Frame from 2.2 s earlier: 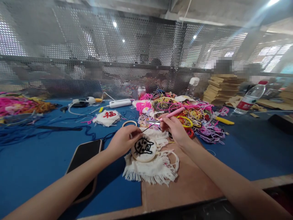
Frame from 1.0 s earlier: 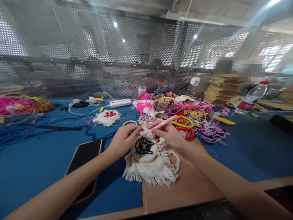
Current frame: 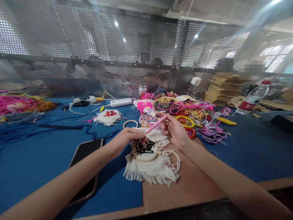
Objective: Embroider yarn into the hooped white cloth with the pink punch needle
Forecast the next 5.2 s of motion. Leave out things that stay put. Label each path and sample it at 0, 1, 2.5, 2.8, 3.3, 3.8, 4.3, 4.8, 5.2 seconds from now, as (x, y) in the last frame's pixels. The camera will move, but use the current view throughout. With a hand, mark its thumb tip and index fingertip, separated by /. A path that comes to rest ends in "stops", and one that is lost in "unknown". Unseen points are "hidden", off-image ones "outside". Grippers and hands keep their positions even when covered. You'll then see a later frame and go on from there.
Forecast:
hooped white cloth with black embroidery: (148, 154) (148, 154) (148, 154) (147, 153) (146, 156) (147, 159) (149, 141) (151, 131) (147, 129)
pink punch needle: (156, 125) (155, 123) (160, 124) (164, 122) (166, 119) (171, 115) (166, 121) (172, 119) (169, 122)
left hand: (145, 135)/(148, 141) (144, 133)/(146, 140) (149, 136)/(152, 141) (147, 137)/(145, 138) (142, 141)/(135, 141) (142, 147)/(143, 132) (144, 131)/(138, 117) (146, 131)/(146, 124) (139, 120)/(140, 117)
right hand: (167, 113)/(158, 114) (173, 108)/(171, 114) (156, 124)/(159, 126) (162, 118)/(164, 120) (163, 117)/(165, 118) (166, 114)/(167, 115) (157, 125)/(159, 119) (161, 121)/(168, 118) (159, 124)/(164, 120)

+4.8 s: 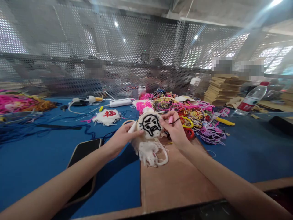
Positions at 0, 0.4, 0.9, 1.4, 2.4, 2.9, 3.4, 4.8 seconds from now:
pink punch needle: (171, 119) (168, 122) (167, 123) (168, 122) (180, 114) (175, 113) (162, 122) (155, 130)
left hand: (145, 130)/(146, 124) (138, 120)/(139, 117) (140, 125)/(141, 123) (137, 124)/(139, 126) (144, 131)/(145, 130) (138, 129)/(138, 127) (140, 135)/(140, 129) (139, 136)/(141, 132)
right hand: (161, 121)/(167, 118) (158, 124)/(164, 120) (158, 125)/(162, 121) (159, 123)/(163, 121) (174, 109)/(172, 107) (172, 109)/(169, 113) (156, 126)/(155, 129) (150, 134)/(148, 135)

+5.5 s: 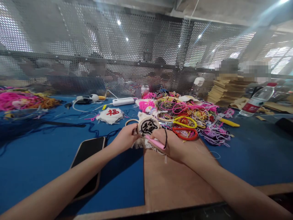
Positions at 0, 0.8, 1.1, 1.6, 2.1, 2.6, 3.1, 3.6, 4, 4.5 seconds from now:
left hand: (141, 134)/(143, 133) (144, 135)/(146, 132) (144, 135)/(147, 127) (140, 136)/(146, 129) (140, 136)/(146, 128) (140, 136)/(145, 132) (142, 136)/(147, 131) (143, 136)/(144, 136) (141, 136)/(144, 134) (139, 136)/(146, 130)

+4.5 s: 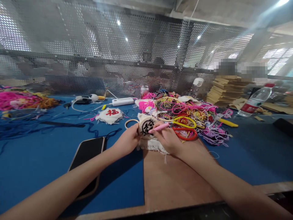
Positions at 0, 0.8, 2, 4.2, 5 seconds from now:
hooped white cloth with black embroidery: (148, 130) (148, 131) (152, 159) (149, 157) (149, 157)
pink punch needle: (159, 128) (159, 128) (153, 131) (144, 125) (142, 125)
scissors with red and yellow handles: (177, 126) (177, 126) (177, 126) hidden (196, 171)
left hand: (139, 136)/(146, 130) (140, 138)/(145, 132) (143, 137)/(154, 130) (147, 125)/(147, 123) (145, 125)/(145, 123)
right hand: (153, 131)/(152, 132) (154, 131)/(153, 134) (148, 141)/(151, 144) unknown

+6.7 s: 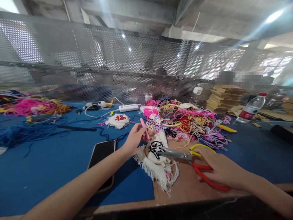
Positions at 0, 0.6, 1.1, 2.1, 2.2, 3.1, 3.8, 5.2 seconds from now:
pink punch needle: (145, 129) (145, 130) (145, 131) (146, 131) (145, 131) (146, 132) (149, 130) (179, 116)
scissors with red and yellow handles: (191, 159) (179, 153) (177, 153) (175, 152) (175, 152) (191, 148) (210, 160) (213, 158)
left hand: (148, 127)/(146, 127) (148, 127)/(147, 128) (148, 128)/(147, 129) (148, 128)/(147, 130) (148, 128)/(147, 129) (149, 128)/(150, 132) (152, 128)/(152, 128) (155, 140)/(149, 143)
right hand: (200, 173)/(192, 155) (190, 160)/(180, 150) (186, 159)/(177, 149) (183, 159)/(176, 148) (183, 159)/(176, 148) (198, 153)/(192, 145) (202, 153)/(196, 146) (179, 112)/(179, 115)

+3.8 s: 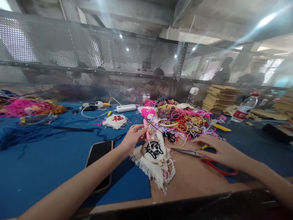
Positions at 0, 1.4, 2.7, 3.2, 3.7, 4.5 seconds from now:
hooped white cloth with black embroidery: (154, 156) (156, 153) (157, 142) (157, 142) (156, 142) (154, 137)
pink punch needle: (146, 130) (176, 116) (161, 128) (161, 129) (160, 131) (156, 157)
left hand: (149, 127)/(149, 128) (153, 140)/(147, 143) (151, 146)/(149, 136) stops
right hand: (198, 152)/(192, 145) (176, 112)/(176, 115) (156, 134)/(156, 135) (157, 133)/(156, 134) (156, 136)/(155, 136) (153, 152)/(155, 153)

